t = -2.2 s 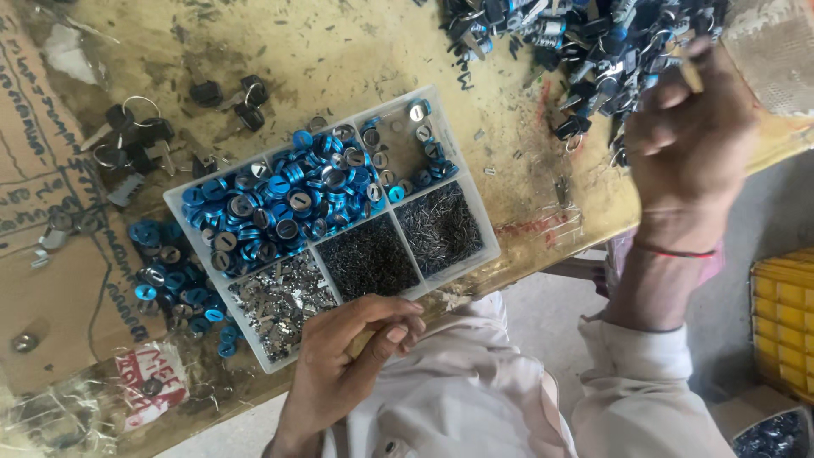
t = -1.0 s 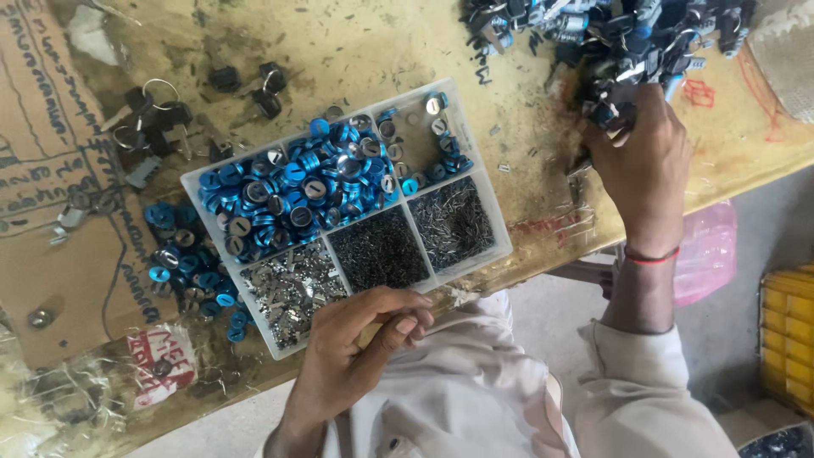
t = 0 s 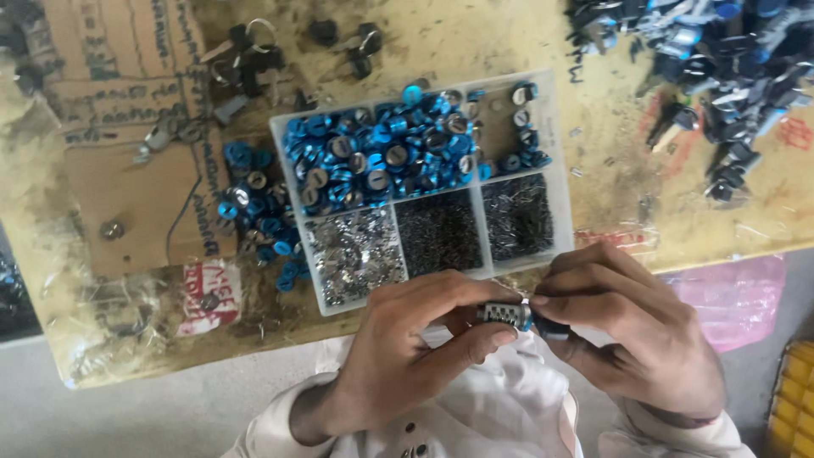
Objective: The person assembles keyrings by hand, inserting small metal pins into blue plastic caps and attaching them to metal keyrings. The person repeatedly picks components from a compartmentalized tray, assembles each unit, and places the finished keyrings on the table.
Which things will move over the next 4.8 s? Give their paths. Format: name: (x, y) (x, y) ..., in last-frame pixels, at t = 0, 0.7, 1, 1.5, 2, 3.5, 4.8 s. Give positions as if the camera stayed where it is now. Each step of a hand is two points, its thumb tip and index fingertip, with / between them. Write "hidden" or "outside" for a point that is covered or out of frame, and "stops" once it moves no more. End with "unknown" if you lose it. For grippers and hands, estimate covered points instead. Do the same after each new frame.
silver lock cylinder: (501, 314) (419, 312) (443, 319) (432, 317) (400, 295) (275, 310) (263, 342)
black-headed keys on a ring: (552, 327) (535, 311) (532, 315) hidden hidden (311, 245) (298, 261)
blue slotted cap: (524, 316) (438, 313) (461, 324) (455, 317) (419, 290) hidden hidden
left hand: (509, 338)/(511, 294) (433, 325)/(440, 305) (442, 331)/(457, 311) (439, 327)/(451, 305) (417, 305)/(420, 272) (270, 317)/(310, 284) (261, 346)/(295, 323)
right hand: (533, 335)/(546, 301) (544, 339)/(505, 300) (542, 308)/(534, 288) (515, 337)/(475, 308) (472, 306)/(437, 269) (285, 237)/(284, 219) (288, 251)/(280, 238)

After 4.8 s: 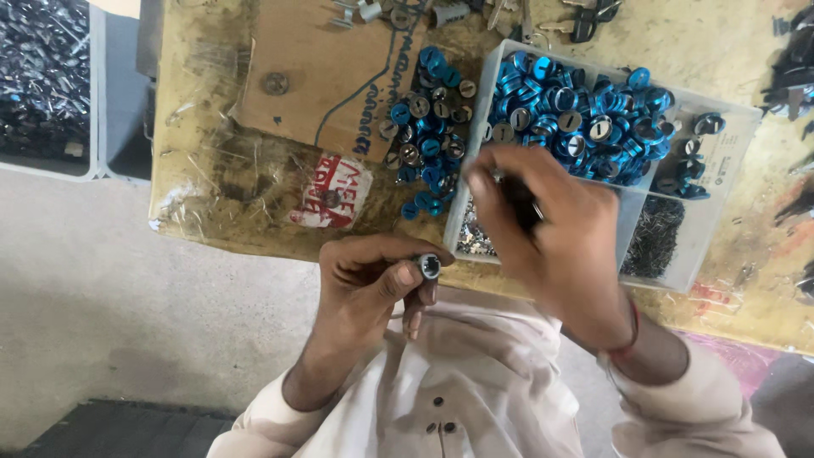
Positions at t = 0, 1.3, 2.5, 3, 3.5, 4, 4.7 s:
silver lock cylinder: (430, 266) hidden (594, 218) stops
black-headed keys on a ring: (519, 201) (800, 298) (751, 263) stops
small silver shutter plate: hidden hidden hidden (535, 268) (570, 277) (601, 270) (593, 268)
left hand: (414, 269)/(441, 259) (577, 243)/(591, 217) (507, 249)/(504, 241) (523, 269)/(535, 259) (548, 278)/(564, 258) (588, 272)/(599, 253) (582, 272)/(589, 259)
right hand: (476, 187)/(477, 171) (771, 283)/(783, 266) (603, 265)/(601, 244) (601, 262)/(597, 237) (601, 253)/(599, 238) (613, 271)/(598, 265) (651, 257)/(661, 246)

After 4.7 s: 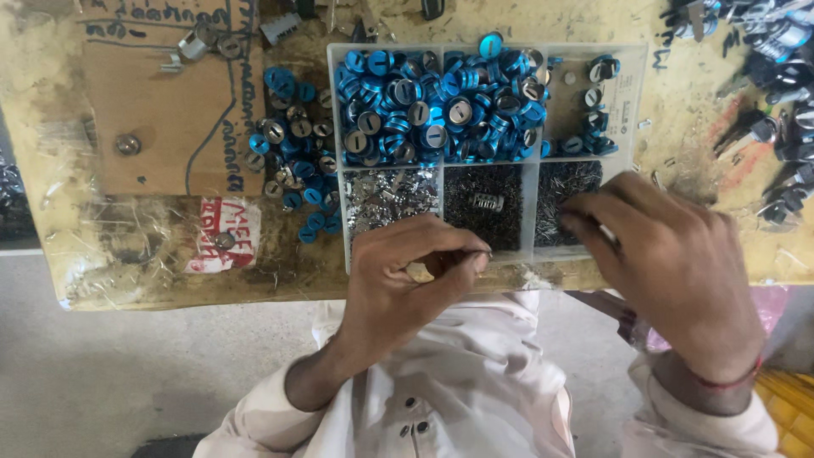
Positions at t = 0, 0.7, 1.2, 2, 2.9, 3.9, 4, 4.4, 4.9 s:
silver lock cylinder: (486, 201) (486, 201) (486, 201) (486, 201) (486, 201) (506, 248) (502, 264) (485, 295) hidden
small silver shutter plate: (486, 256) (485, 264) (483, 265) (492, 264) (470, 304) (463, 295) (465, 295) (476, 295) hidden
left hand: (476, 262)/(480, 248) (476, 272)/(479, 262) (469, 274)/(471, 265) (473, 268)/(484, 259) (460, 308)/(465, 296) (451, 297)/(458, 288) (453, 295)/(460, 287) (463, 303)/(461, 299) (464, 301)/(457, 290)
right hand: (562, 225)/(569, 212) (605, 203)/(609, 192) (564, 214)/(571, 197) (502, 278)/(514, 258) (486, 305)/(491, 279) (529, 254)/(496, 234) (512, 275)/(490, 242) (509, 288)/(492, 269) (504, 299)/(485, 270)

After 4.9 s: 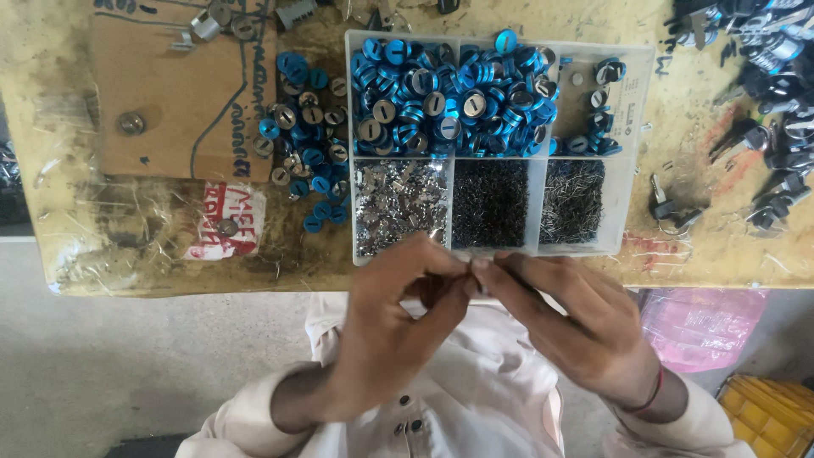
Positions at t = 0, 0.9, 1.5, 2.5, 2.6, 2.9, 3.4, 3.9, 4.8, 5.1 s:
black-headed keys on a ring: (674, 212) (674, 212) (674, 212) hidden hidden hidden (548, 355) hidden hidden hidden
blue slotted cap: hidden (611, 118) (508, 285) (520, 286) (512, 279) hidden hidden hidden hidden hidden
left hand: (472, 292)/(465, 281) (483, 289)/(498, 272) (488, 307)/(488, 296) (479, 295)/(512, 261) (472, 299)/(504, 261) (483, 299)/(503, 270) (485, 351)/(488, 305) (455, 265)/(456, 231) (462, 261)/(469, 246) (461, 260)/(468, 247)
right hand: (510, 292)/(496, 261) (617, 136)/(615, 128) (523, 290)/(532, 263) (582, 295)/(570, 282) (560, 290)/(548, 263) (550, 299)/(506, 242) (574, 311)/(536, 238) outside outside outside

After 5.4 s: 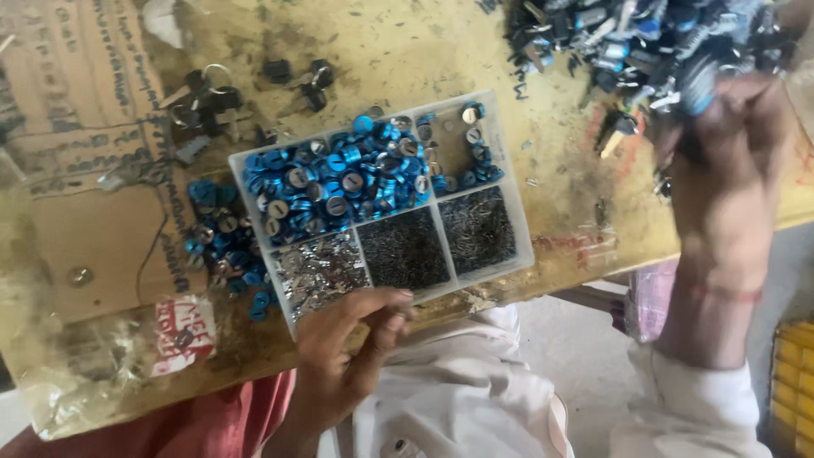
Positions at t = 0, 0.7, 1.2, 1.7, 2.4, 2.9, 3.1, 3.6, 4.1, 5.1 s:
silver lock cylinder: (694, 87) (406, 319) (400, 327) (395, 329) (387, 308) (377, 307) (364, 302) (330, 285) (342, 303) (269, 345)
black-headed keys on a ring: (693, 137) (446, 323) hidden hidden hidden hidden hidden hidden (418, 282) hidden
blue slotted cap: (694, 104) (423, 317) (418, 324) (411, 330) (399, 304) (388, 302) (373, 296) (341, 279) (387, 271) (317, 281)
left hand: (404, 314)/(405, 291) (418, 333)/(419, 306) (401, 336)/(410, 313) (399, 336)/(408, 314) (389, 319)/(398, 286) (379, 320)/(387, 284) (370, 310)/(370, 278) (331, 299)/(331, 271) (327, 318)/(355, 288) (249, 363)/(284, 325)
right hand: (685, 127)/(689, 115) (463, 329)/(441, 306) (529, 313)/(467, 296) (489, 340)/(447, 314) (476, 320)/(420, 291) (448, 306)/(411, 286) (423, 307)/(401, 285) (369, 310)/(359, 277) (410, 294)/(396, 263) (323, 291)/(317, 270)

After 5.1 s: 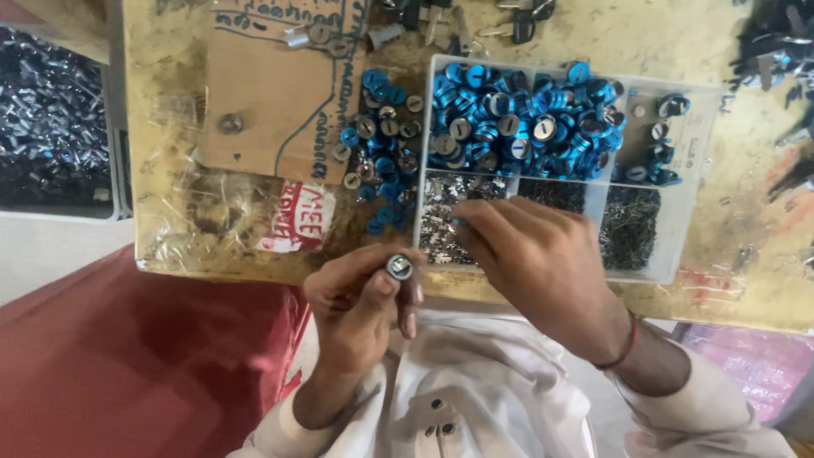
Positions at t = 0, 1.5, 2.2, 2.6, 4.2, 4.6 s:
silver lock cylinder: (399, 267) (496, 338) (536, 331) (558, 322) (526, 303) (533, 301)
left hand: (383, 277)/(412, 253) (488, 337)/(504, 330) (517, 325)/(533, 319) (543, 316)/(551, 321) (519, 304)/(531, 303) (528, 301)/(538, 302)
right hand: (459, 235)/(463, 211) (567, 378)/(544, 334) (554, 357)/(582, 318) (576, 322)/(588, 306) unknown

